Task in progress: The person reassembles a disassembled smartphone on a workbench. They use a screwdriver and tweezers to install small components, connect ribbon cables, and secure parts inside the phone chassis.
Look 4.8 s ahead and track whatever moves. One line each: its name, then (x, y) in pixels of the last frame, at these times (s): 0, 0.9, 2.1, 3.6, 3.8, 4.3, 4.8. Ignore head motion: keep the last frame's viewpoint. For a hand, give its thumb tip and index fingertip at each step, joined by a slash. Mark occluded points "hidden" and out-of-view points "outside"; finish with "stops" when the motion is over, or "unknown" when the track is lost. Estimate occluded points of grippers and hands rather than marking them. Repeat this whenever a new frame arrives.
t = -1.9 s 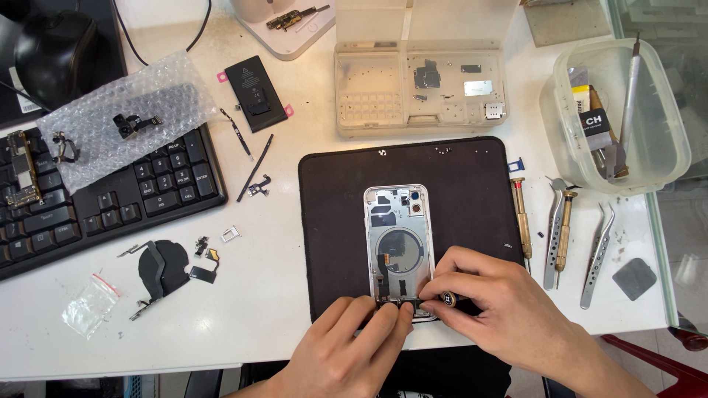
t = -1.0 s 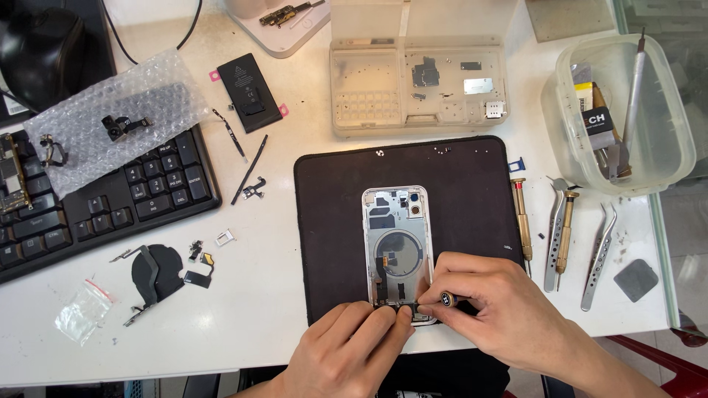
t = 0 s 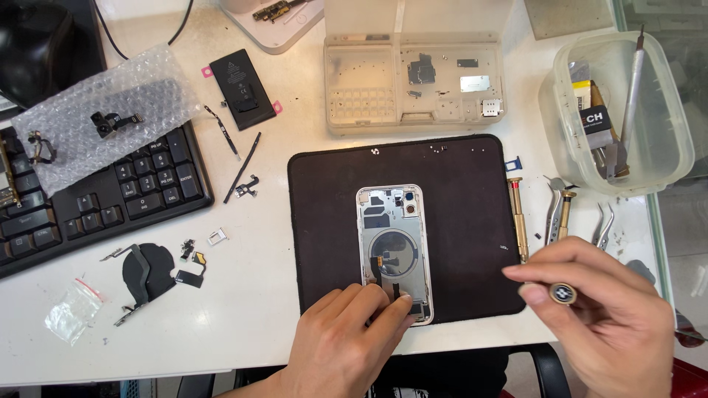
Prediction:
small black speaker module: (405, 303) (332, 280) hidden (326, 271) stops
brass screwdriver with red collar: (519, 221) (519, 221) (519, 221) (479, 322) (481, 320) (455, 342) (452, 345)
brass screwdriver with blue collar: (560, 293) (619, 268) (583, 217) (577, 241) stops
left hand: (409, 326)/(405, 301) (316, 284)/(319, 280) (384, 326)/(379, 310) (382, 339)/(391, 324) (382, 336)/(390, 324) (379, 338)/(388, 325) (374, 341)/(384, 330)
right hand: (527, 286)/(517, 264) (591, 258)/(579, 227) (582, 225)/(598, 212) (460, 326)/(511, 296) (462, 326)/(510, 290) (434, 352)/(455, 348) (438, 358)/(451, 349)

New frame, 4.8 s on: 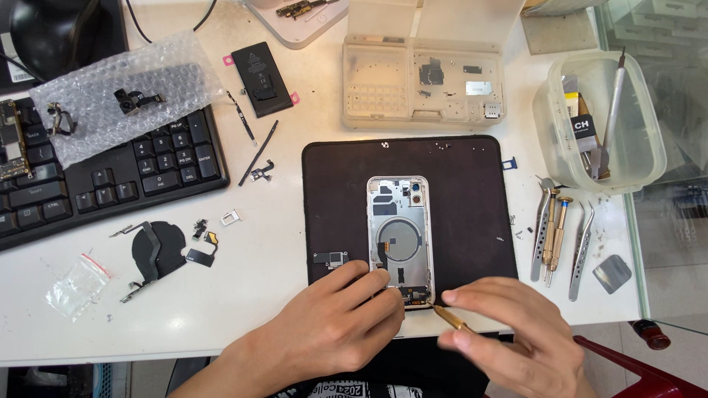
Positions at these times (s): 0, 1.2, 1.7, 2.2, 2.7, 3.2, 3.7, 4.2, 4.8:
white smartphone chassis: (400, 243) (400, 243) (400, 243) (400, 243) (400, 244) (406, 252) (438, 271) stops
brass screwdriver with red collar: (456, 323) (520, 321) (529, 259) (524, 251) (524, 252) (550, 256) (546, 312) (520, 300) (518, 298)
left hand: (378, 325)/(388, 314) (399, 327)/(395, 307) (353, 271)/(408, 219) (364, 241)/(437, 207) (367, 222)/(416, 208) (366, 238)/(394, 213) (418, 309)/(406, 239) (421, 313)/(408, 239) (422, 314)/(409, 241)
right hand: (441, 338)/(458, 323) (502, 324)/(550, 286) (528, 254)/(568, 211) (519, 249)/(563, 206) (520, 250)/(563, 207) (548, 255)/(598, 217) (539, 313)/(581, 333) (511, 302)/(546, 321) (508, 302)/(539, 315)

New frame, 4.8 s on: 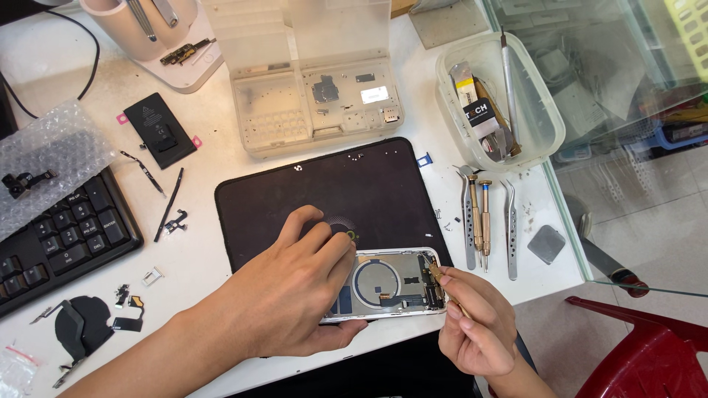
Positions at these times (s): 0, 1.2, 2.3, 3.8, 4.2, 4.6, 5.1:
white smartphone chassis: (379, 284) (382, 280) (380, 281) (355, 283) (326, 280) stops
brass screwdriver with red collar: (452, 295) (434, 275) (430, 268) (515, 260) (525, 250) (502, 280) (363, 335)
left hand: (362, 331)/(342, 259) (359, 334)/(338, 265) (360, 331)/(335, 262) (334, 255)/(343, 239) (289, 313)/(309, 272) (329, 381)/(300, 344) (320, 364)/(298, 333)
right hand: (448, 300)/(471, 308) (437, 313)/(427, 290) (442, 321)/(429, 281) (531, 262)/(539, 229) (536, 251)/(550, 221) (493, 296)/(472, 258) (359, 345)/(338, 324)

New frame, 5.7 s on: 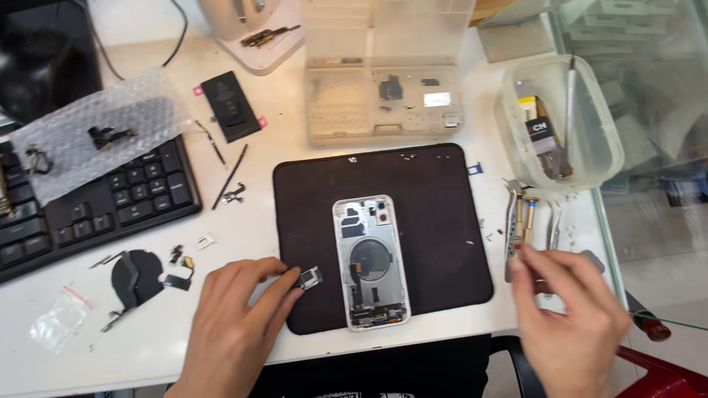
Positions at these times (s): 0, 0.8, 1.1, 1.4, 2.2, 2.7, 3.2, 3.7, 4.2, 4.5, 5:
small black speaker module: (306, 279) (386, 313) (383, 311) (383, 310) (379, 311) (377, 314) (378, 315) (378, 314) (378, 314) (380, 314) (384, 313)
brass screwdriver with red collar: (520, 254) (497, 227) stops
left hand: (297, 295)/(293, 271) (383, 331)/(381, 307) (379, 330)/(377, 308) (377, 332)/(373, 308) (368, 347)/(374, 326) (368, 341)/(377, 324) (368, 342)/(376, 320) (368, 334)/(376, 315) (367, 340)/(379, 317) (368, 348)/(377, 322) (365, 338)/(377, 315)
right hand: (519, 260)/(528, 240) (405, 336)/(394, 313) (403, 322)/(394, 306) (399, 323)/(392, 307) (397, 321)/(386, 303) (394, 321)/(384, 306) (398, 324)/(383, 313) (398, 321)/(384, 311) (399, 321)/(382, 311) (398, 321)/(381, 309) (398, 316)/(379, 302)

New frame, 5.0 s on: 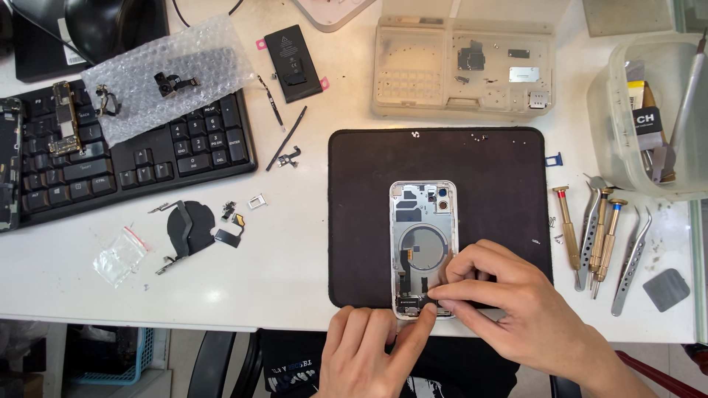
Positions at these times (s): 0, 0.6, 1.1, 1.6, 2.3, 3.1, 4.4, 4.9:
small black speaker module: (431, 304) (435, 305) (434, 306) (435, 307) (437, 307) (454, 296) (457, 288) (456, 290)
brass screwdriver with red collar: (569, 229) (569, 229) (569, 229) (569, 229) (569, 229) hidden (449, 17) (575, 186)
left hand: (411, 328)/(427, 307) (410, 328)/(431, 306) (410, 332)/(411, 328) (412, 330)/(416, 322) (412, 325)/(431, 306) (421, 316)/(444, 297) (442, 287)/(429, 289) (427, 303)/(447, 287)
right hand: (450, 312)/(432, 295) (471, 310)/(461, 289) (432, 325)/(414, 303) (430, 331)/(414, 315) (616, 257)/(618, 242) (622, 217)/(637, 211) (430, 18)/outside (584, 179)/(637, 111)

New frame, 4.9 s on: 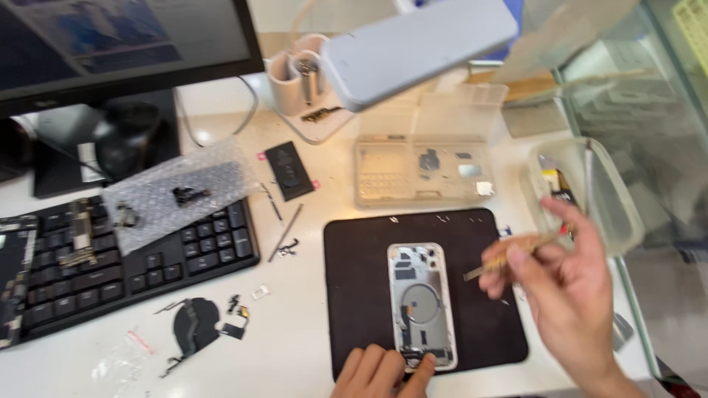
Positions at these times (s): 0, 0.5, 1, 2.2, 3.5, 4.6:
brass screwdriver with red collar: (511, 256) (524, 304) (522, 303) (535, 350) (437, 365) (417, 372)
left hand: (412, 374)/(427, 355) (412, 383)/(429, 356) (417, 384)/(427, 358) (403, 384)/(426, 355) (412, 385)/(416, 371) (411, 386)/(403, 391)
right hand: (515, 254)/(538, 202) (517, 305)/(550, 261) (516, 303)/(549, 261) (514, 346)/(571, 309) (424, 374)/(442, 334) (411, 387)/(424, 370)

